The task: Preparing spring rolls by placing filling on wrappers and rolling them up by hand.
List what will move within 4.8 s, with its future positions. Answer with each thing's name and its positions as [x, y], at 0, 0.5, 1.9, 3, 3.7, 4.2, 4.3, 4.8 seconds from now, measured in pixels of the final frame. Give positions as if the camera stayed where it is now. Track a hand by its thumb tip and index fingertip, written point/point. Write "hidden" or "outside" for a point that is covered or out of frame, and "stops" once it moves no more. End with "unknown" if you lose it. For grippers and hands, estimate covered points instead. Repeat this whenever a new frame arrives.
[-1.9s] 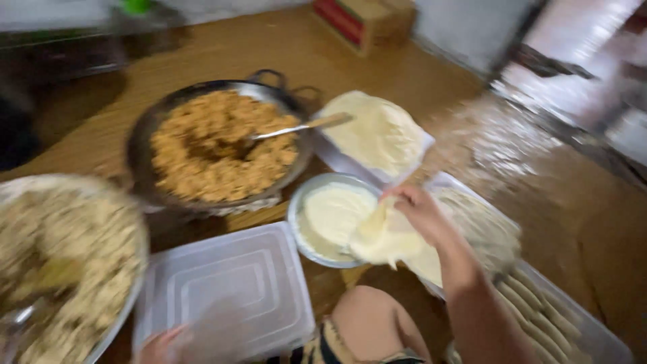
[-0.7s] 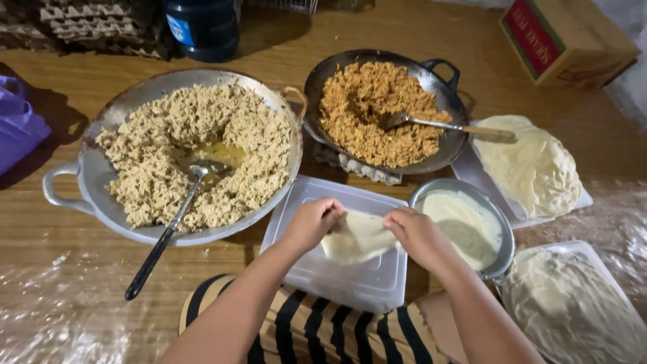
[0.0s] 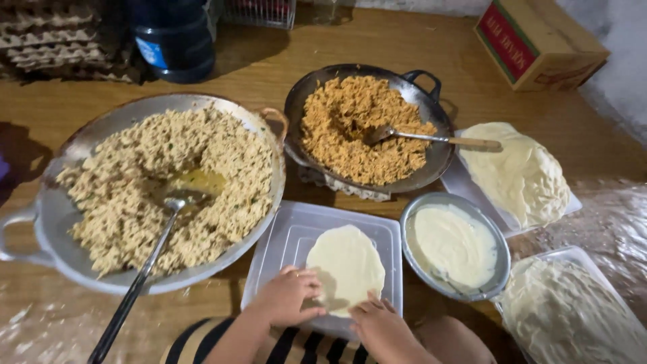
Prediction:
small metal spoon: [448, 280] [448, 280] [448, 280] [448, 280] [448, 280] [477, 272] [469, 258] [448, 272]
pinch of orange shredded filling: hidden hidden [395, 175] [346, 285] [341, 289] [350, 291] stops
left hand: [323, 307]/[319, 293] [302, 247]/[300, 233] [302, 238]/[304, 230] [336, 285]/[336, 278] [328, 285]/[326, 280] [338, 286]/[338, 288] [337, 282]/[337, 280] [334, 278]/[333, 275]
right hand: [359, 324]/[355, 308] [425, 174]/[422, 171] [388, 173]/[390, 167] [351, 288]/[353, 282] [353, 285]/[354, 271] [474, 277]/[478, 282] [467, 272]/[468, 272] [459, 283]/[456, 289]

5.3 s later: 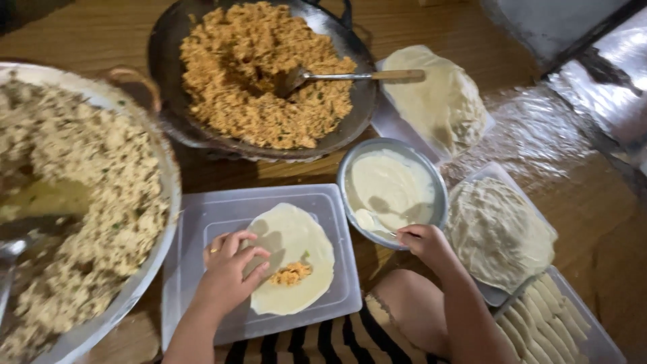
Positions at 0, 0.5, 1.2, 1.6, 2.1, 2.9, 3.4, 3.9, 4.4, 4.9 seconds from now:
thin round spring roll wrapper: [289, 258] [289, 258] [286, 253] [284, 246] [284, 242] [287, 243] [285, 244] [286, 240] [278, 241] [282, 239]
small metal spoon: [380, 225] [318, 259] [401, 228] stops
left hand: [264, 267]/[264, 261] [257, 283]/[250, 279] [268, 299]/[266, 298] [262, 275]/[257, 275] [255, 284]/[255, 273] [260, 297]/[268, 281] [273, 297]/[277, 275] [280, 287]/[275, 261] [269, 265]/[261, 246] [281, 293]/[272, 251]
right hand: [401, 240]/[398, 236] [352, 272]/[348, 267] [312, 309]/[312, 297] [305, 272]/[301, 270] [276, 290]/[272, 268] [328, 274]/[325, 265] [297, 284]/[294, 272] [296, 281]/[294, 256] [276, 241]/[281, 239] [290, 258]/[289, 243]

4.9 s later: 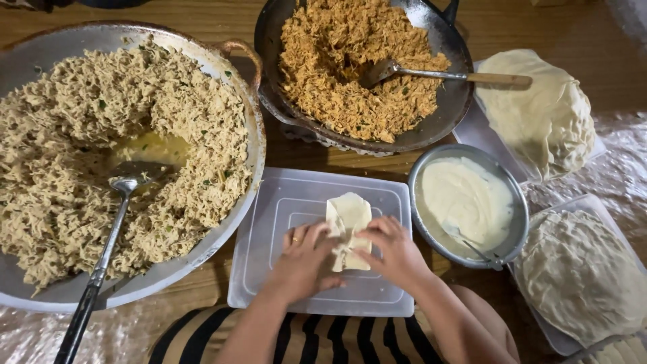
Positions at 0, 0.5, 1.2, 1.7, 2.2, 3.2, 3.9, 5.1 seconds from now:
thin round spring roll wrapper: [349, 231] [349, 228] [352, 216] [349, 209] [361, 206] [510, 313] outside hidden
left hand: [343, 281]/[341, 239] [341, 256]/[337, 250] [331, 224]/[331, 215] [336, 215]/[331, 205] [346, 218]/[349, 201] [410, 298]/[487, 318] outside unknown
right hand: [357, 250]/[357, 236] [361, 261]/[362, 248] [367, 219]/[363, 214] [368, 216]/[366, 205] [371, 211]/[370, 193] outside/[574, 322] outside [631, 292]/outside

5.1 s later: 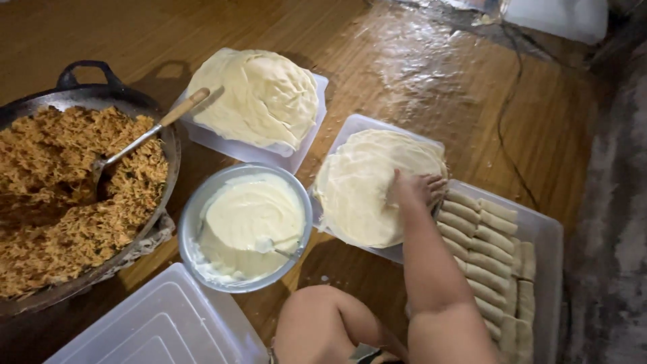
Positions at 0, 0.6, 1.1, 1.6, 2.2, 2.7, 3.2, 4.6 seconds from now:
thin round spring roll wrapper: [376, 186] [386, 185] [217, 274] outside outside outside stops
small metal spoon: [278, 249] [278, 249] [278, 249] [278, 249] [278, 249] hidden hidden [263, 258]
pinch of orange shredded filling: hidden hidden hidden hidden hidden hidden [61, 256] outside
right hand: [401, 171]/[431, 178] [416, 151]/[423, 148] [221, 226]/[219, 224] outside outside [76, 268]/[90, 254] [22, 268]/[34, 260] [274, 256]/[288, 249]

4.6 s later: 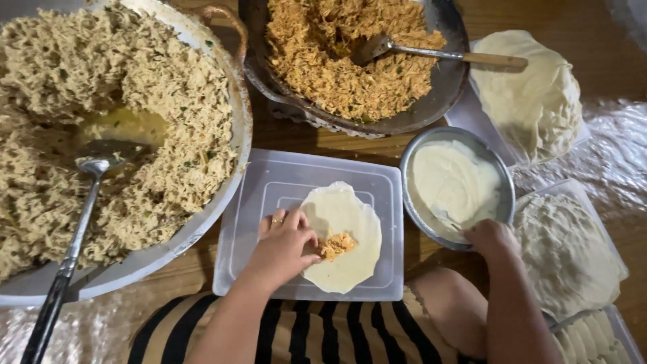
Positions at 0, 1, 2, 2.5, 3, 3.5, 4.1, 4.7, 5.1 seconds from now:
thin round spring roll wrapper: [341, 237] [341, 237] [341, 237] [335, 225] [335, 222] [333, 223] [348, 220] [341, 221] [342, 214]
small metal spoon: [454, 223] [433, 217] [455, 221] stops
left hand: [317, 256]/[310, 248] [292, 222]/[292, 216] [314, 288]/[308, 282] [315, 250]/[312, 251] [315, 247]/[312, 245] [290, 265]/[288, 261] [354, 288]/[352, 247] [324, 267]/[327, 250] [334, 233]/[327, 225]
right hand: [467, 231]/[475, 235] [464, 241]/[457, 234] [404, 263]/[403, 253] [364, 250]/[359, 246] [328, 272]/[330, 250] [323, 267]/[316, 248] [374, 262]/[374, 254] [341, 269]/[344, 245] [356, 244]/[357, 235]

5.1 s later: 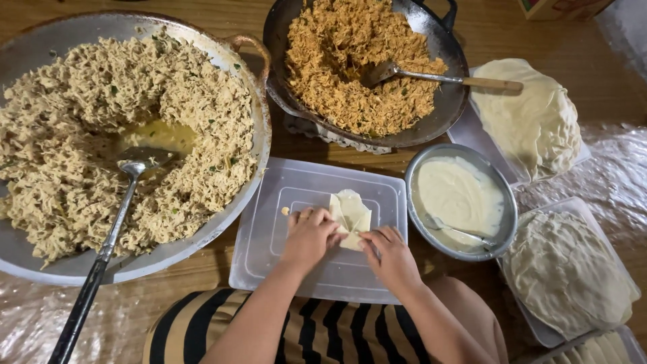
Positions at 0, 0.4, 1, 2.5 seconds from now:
thin round spring roll wrapper: [350, 219] [353, 204] [355, 204] [431, 271]
left hand: [342, 235]/[336, 228] [338, 215]/[338, 207] [344, 217]/[342, 208] [374, 259]/[450, 242]
right hand: [362, 244]/[363, 236] [369, 220]/[368, 215] [361, 221]/[360, 204] [431, 318]/[464, 257]

